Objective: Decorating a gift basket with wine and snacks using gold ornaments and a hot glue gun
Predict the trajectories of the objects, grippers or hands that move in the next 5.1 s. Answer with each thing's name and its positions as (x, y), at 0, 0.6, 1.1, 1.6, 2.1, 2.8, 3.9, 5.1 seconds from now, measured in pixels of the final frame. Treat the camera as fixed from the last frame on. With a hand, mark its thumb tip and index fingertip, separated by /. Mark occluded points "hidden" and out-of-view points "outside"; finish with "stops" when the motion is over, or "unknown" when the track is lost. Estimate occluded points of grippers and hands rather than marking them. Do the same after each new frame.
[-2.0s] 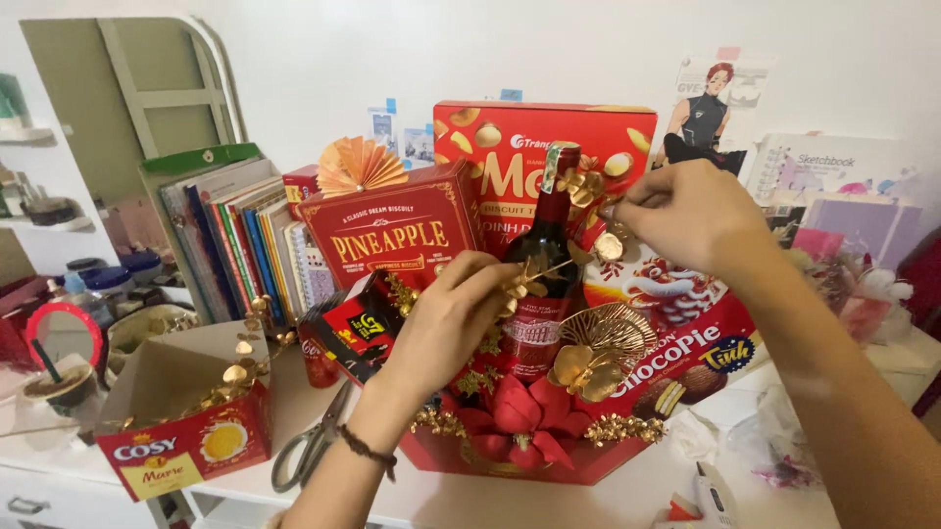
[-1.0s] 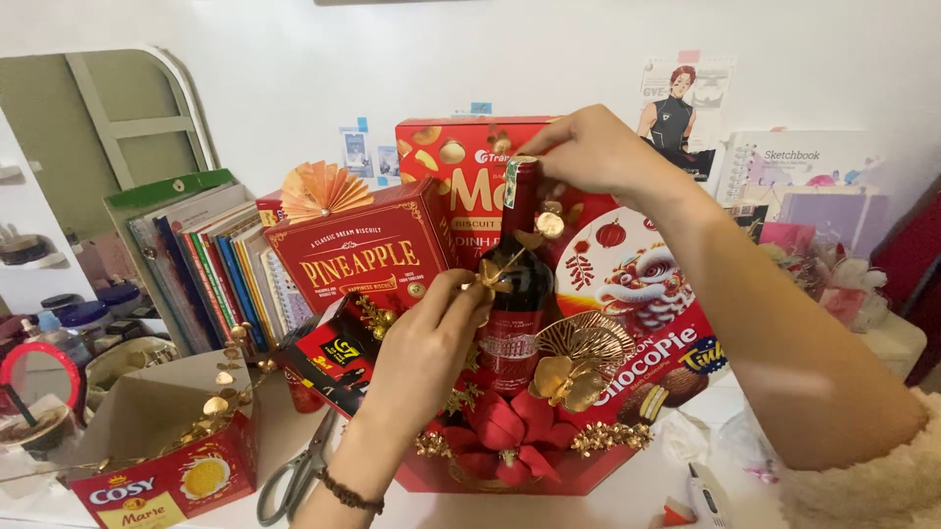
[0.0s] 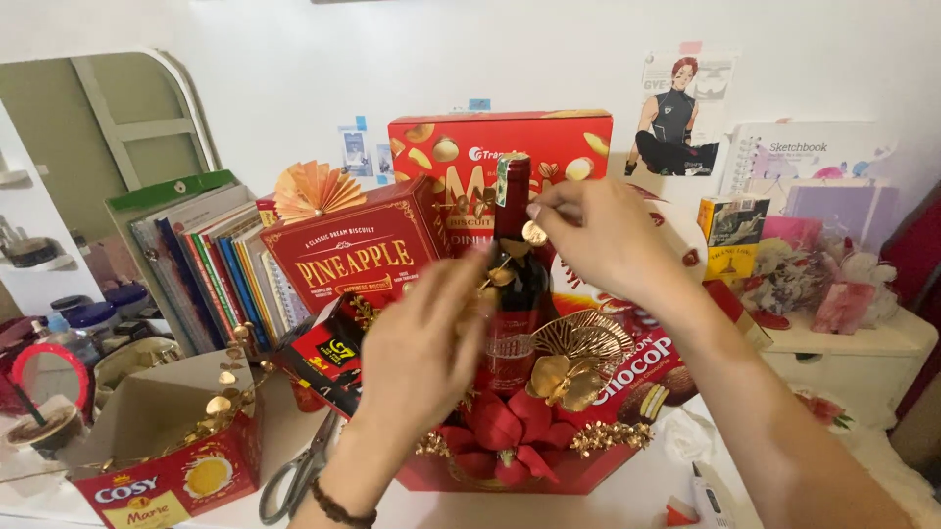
gold leaf sprig: (520, 247) (512, 254) (519, 252) (513, 249) (511, 252) (507, 256) (526, 255) (577, 345)
left hand: (488, 302)/(490, 251) (488, 192)/(487, 183) (502, 173)/(487, 162) (468, 178)/(465, 172) (481, 173)/(479, 163) (507, 270)/(476, 171) (520, 279)/(501, 234) (560, 399)/(562, 393)
right hand: (537, 213)/(529, 212) (540, 251)/(535, 215) (542, 248)/(535, 212) (528, 253)/(530, 198) (526, 256)/(533, 196) (531, 252)/(532, 207) (536, 286)/(547, 234) (610, 361)/(596, 329)

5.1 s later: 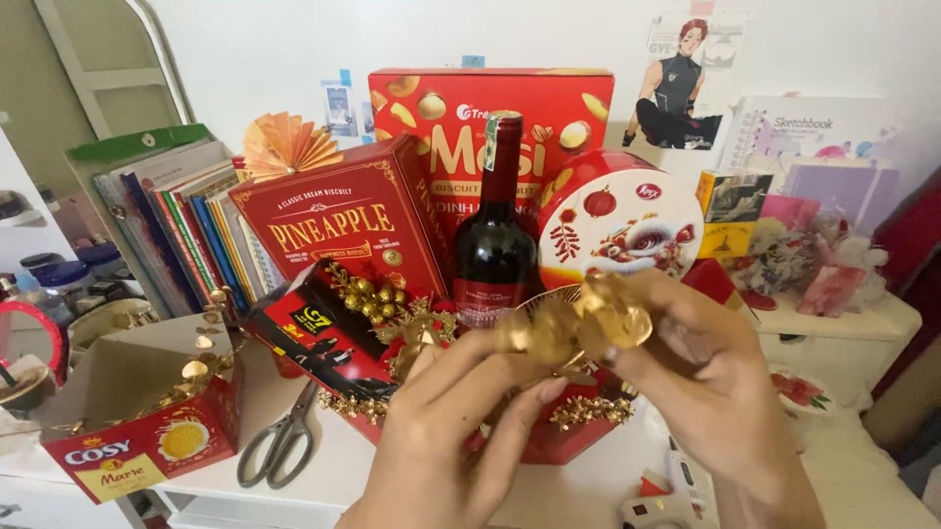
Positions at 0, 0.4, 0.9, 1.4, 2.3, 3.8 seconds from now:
gold leaf sprig: (570, 326) (562, 292) (527, 231) (524, 204) (505, 212) (489, 220)
left hand: (551, 385)/(553, 379) (571, 376)/(556, 355) (494, 268)/(513, 208) (496, 231)/(511, 170) (468, 254)/(479, 218) (447, 256)/(448, 219)
right hand: (604, 343)/(591, 309) (589, 316)/(575, 267) (562, 207)/(545, 207) (564, 197)/(550, 204) (543, 178)/(537, 172) (544, 182)/(532, 204)

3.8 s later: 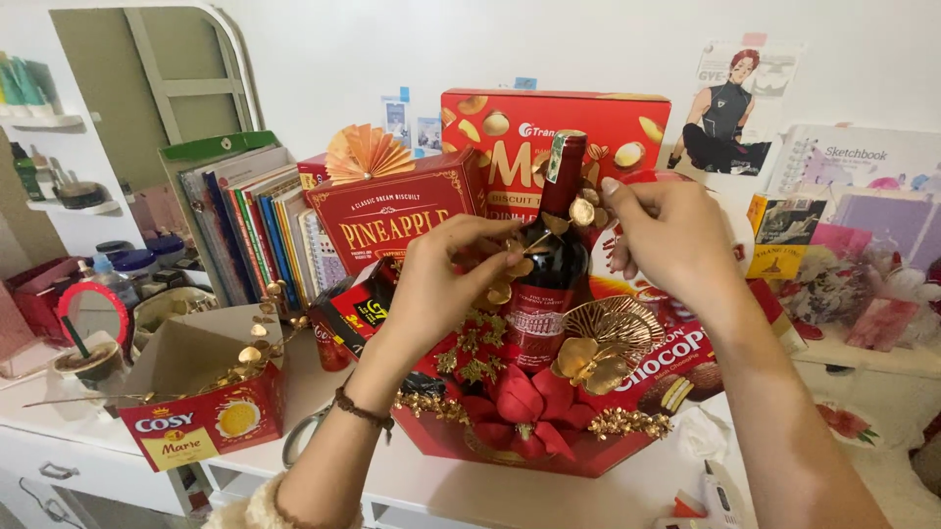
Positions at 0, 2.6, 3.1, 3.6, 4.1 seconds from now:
gold leaf sprig: (556, 228) (561, 226) (576, 225) (550, 211) (548, 209)
white hot glue gun: (718, 497) (718, 497) (667, 462) (613, 425) (548, 381)
left hand: (516, 258)/(520, 225) (489, 286)/(491, 230) (489, 283)/(534, 231) (485, 273)/(470, 232) (480, 274)/(471, 222)

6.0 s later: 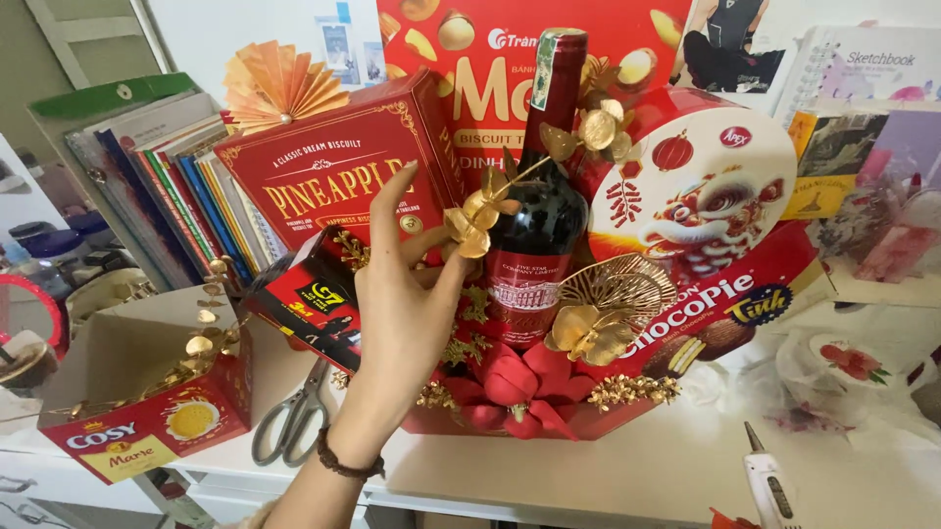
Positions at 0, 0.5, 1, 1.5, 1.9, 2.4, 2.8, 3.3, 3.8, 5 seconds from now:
gold leaf sprig: (550, 154) (537, 159) (537, 163) (544, 158) (543, 160) (530, 173) (515, 183) (515, 186) (511, 191) (494, 186)
white hot glue gun: hidden hidden (696, 474) (669, 467) (659, 450) (645, 472) stops
left hand: (463, 250)/(419, 172) (465, 252)/(409, 187) (465, 259)/(404, 183) (468, 254)/(407, 181) (466, 257)/(407, 184) (462, 265)/(403, 181) (465, 289)/(434, 175) (469, 284)/(429, 181) (465, 272)/(447, 266) (465, 279)/(469, 265)

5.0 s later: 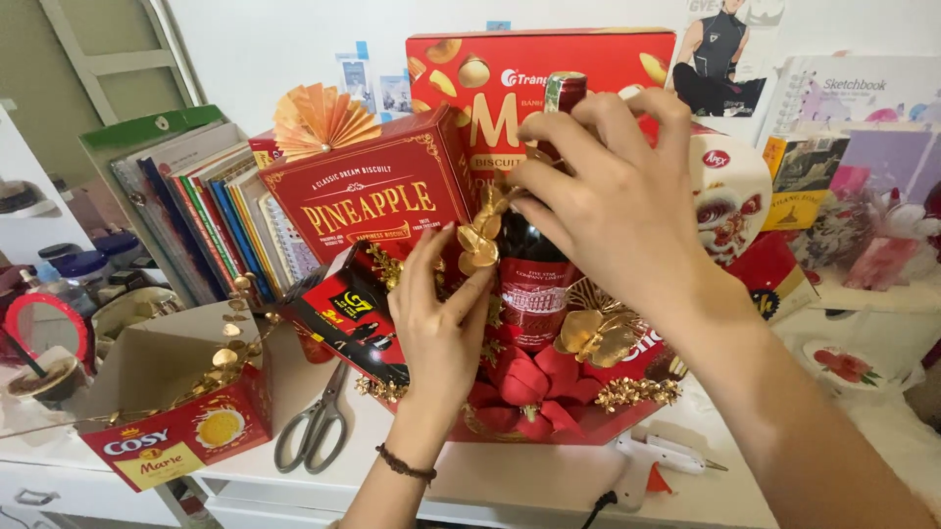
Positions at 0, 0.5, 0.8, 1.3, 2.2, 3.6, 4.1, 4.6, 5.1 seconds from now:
gold leaf sprig: (518, 194) (542, 198) (545, 199) (551, 194) (568, 185) (552, 196) stops
left hand: (489, 280)/(494, 266) (485, 285)/(493, 263) (487, 276)/(482, 264) (481, 277)/(476, 247) (488, 275)/(499, 234) (480, 272)/(493, 250) (485, 271)/(493, 257) (478, 270)/(488, 242) (480, 264)/(486, 245)
right hand: (514, 188)/(526, 172) (551, 200)/(553, 174) (568, 199)/(554, 174) (574, 188)/(575, 172) (586, 203)/(578, 188) (531, 210)/(572, 183) stops

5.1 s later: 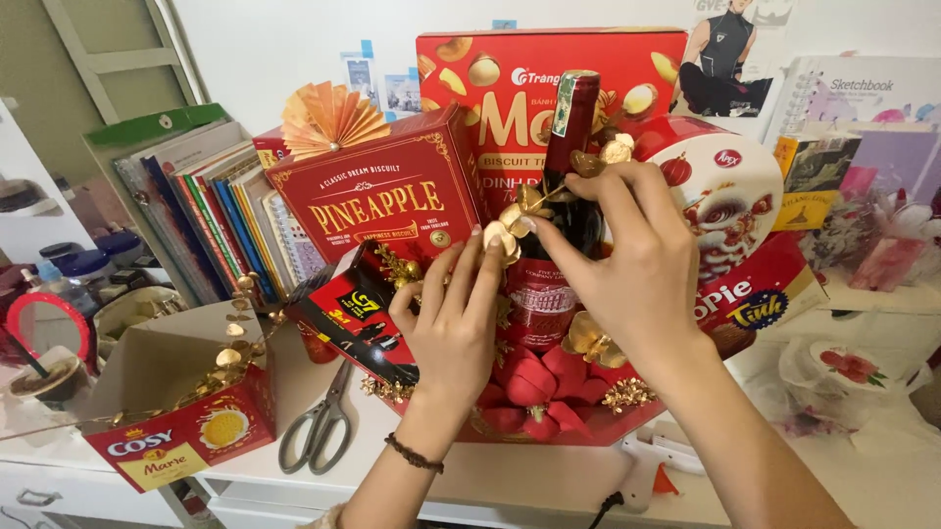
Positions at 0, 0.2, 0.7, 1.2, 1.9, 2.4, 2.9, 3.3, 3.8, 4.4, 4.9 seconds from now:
gold leaf sprig: (553, 193) (556, 193) (553, 191) (569, 181) (569, 178) (579, 179) (576, 184) (576, 184) (578, 199) (581, 185) (580, 182)
white hot glue gun: (656, 457) (656, 457) (656, 457) (656, 457) (658, 455) (615, 423) (565, 386) (563, 366) (563, 361) (562, 370) (615, 400)
left hand: (485, 260)/(491, 242) (490, 260)/(498, 266) (493, 257)/(496, 249) (490, 259)/(496, 247) (501, 255)/(502, 249) (493, 255)/(500, 247) (500, 261)/(503, 249) (498, 261)/(503, 246) (494, 261)/(498, 258) (503, 257)/(502, 249) (498, 255)/(502, 248)
right hand: (541, 210)/(574, 186) (543, 214)/(574, 183) (537, 204)/(576, 183) (625, 286)/(656, 242) (619, 464)/(684, 482) unknown

